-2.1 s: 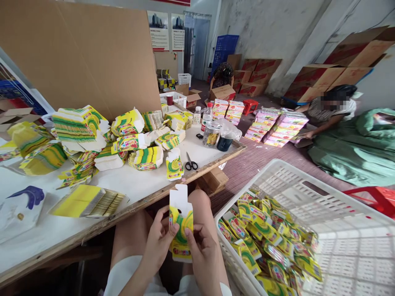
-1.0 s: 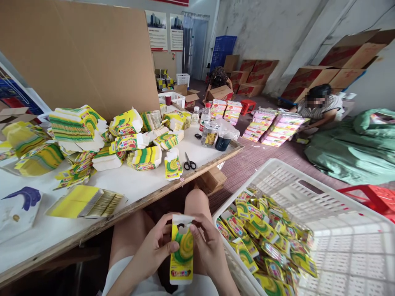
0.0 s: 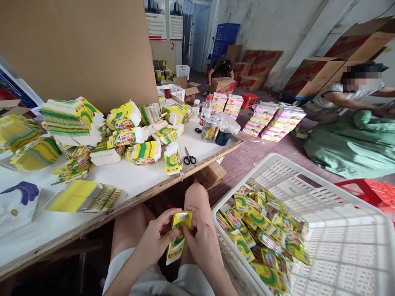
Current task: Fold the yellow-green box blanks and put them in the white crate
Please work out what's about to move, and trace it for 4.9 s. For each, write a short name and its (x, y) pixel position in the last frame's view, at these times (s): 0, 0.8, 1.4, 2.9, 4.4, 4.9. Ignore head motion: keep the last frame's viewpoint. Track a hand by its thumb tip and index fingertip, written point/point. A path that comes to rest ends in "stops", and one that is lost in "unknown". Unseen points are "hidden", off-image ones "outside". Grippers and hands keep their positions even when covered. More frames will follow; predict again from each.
yellow-green box blank: (178, 237) (264, 218) hidden hidden hidden hidden
yellow-green box blank: (173, 160) (173, 160) (179, 173) (173, 220) (178, 240) (185, 239)
left hand: (180, 227)/(182, 210) (181, 187)/(179, 170) (164, 198)/(173, 187) (170, 218)/(178, 214) (176, 234)/(178, 209) (186, 235)/(185, 212)
right hand: (185, 223)/(185, 208) (248, 222)/(248, 222) (209, 216)/(203, 212) (179, 223)/(177, 223) (184, 225)/(182, 212) (192, 218)/(190, 214)

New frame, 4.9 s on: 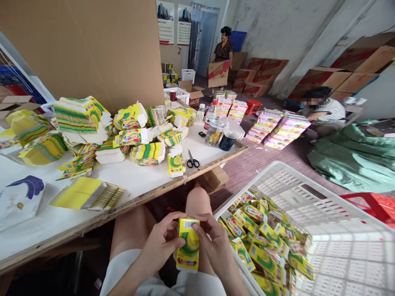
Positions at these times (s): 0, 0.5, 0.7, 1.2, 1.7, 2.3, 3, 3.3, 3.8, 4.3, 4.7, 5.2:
yellow-green box blank: (176, 163) (176, 163) (177, 161) (189, 180) (171, 228) (174, 224) (178, 247) (175, 246) (176, 248) (228, 222) hidden hidden
yellow-green box blank: hidden hidden hidden (175, 162) (175, 162) (175, 162) (175, 162) (175, 162) (175, 162) (175, 162) (176, 161) (194, 212)
left hand: (189, 239)/(188, 215) (178, 176)/(179, 170) (176, 175)/(176, 172) (169, 204)/(176, 197) (166, 223)/(180, 212) (173, 220)/(173, 209) (177, 243)/(176, 212) (178, 237)/(180, 217) (177, 236)/(179, 215) (187, 206)/(185, 186) (176, 171)/(177, 167) (176, 238)/(179, 220)
right hand: (196, 222)/(193, 218) (223, 223)/(223, 223) (214, 220)/(212, 220) (206, 216)/(199, 212) (183, 227)/(183, 223) (179, 229)/(180, 231) (190, 225)/(187, 218) (185, 229)/(182, 217) (184, 232)/(182, 216) (227, 220)/(229, 215) (216, 223)/(215, 221) (200, 218)/(197, 215)

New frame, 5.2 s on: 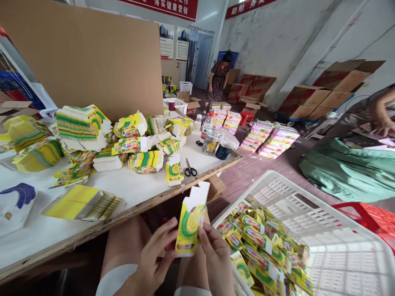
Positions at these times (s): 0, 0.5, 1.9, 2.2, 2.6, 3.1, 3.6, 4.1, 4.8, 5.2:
yellow-green box blank: (192, 220) (171, 238) (176, 255) (174, 256) (174, 257) (215, 236) hidden hidden hidden hidden
yellow-green box blank: (174, 170) (174, 170) (174, 170) (174, 170) (174, 170) (174, 170) (174, 170) (195, 222) (171, 236) (173, 233)
left hand: (174, 249)/(177, 229) (170, 232)/(179, 221) (176, 248)/(179, 227) (174, 247)/(178, 224) (174, 248)/(177, 225) (184, 227)/(186, 208) (174, 179)/(174, 175) (180, 263)/(190, 254) (171, 240)/(181, 223) (174, 232)/(177, 226)
right hand: (197, 228)/(195, 224) (180, 242)/(178, 235) (190, 235)/(182, 229) (183, 239)/(180, 226) (182, 241)/(180, 225) (214, 234)/(215, 228) (217, 234)/(216, 233) (205, 232)/(203, 229) (180, 242)/(180, 232) (178, 238)/(179, 240)

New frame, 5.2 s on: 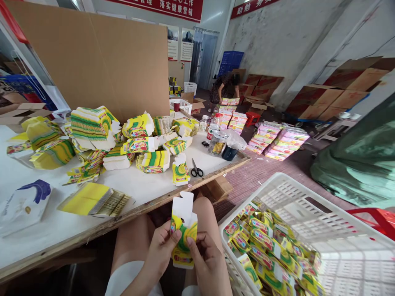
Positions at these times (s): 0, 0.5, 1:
yellow-green box blank: (184, 232) (185, 239) (187, 257)
left hand: (185, 231)/(186, 226) (180, 244)/(178, 214) (185, 261)/(182, 222)
right hand: (188, 237)/(188, 240) (192, 247)/(196, 220) (198, 236)/(194, 225)

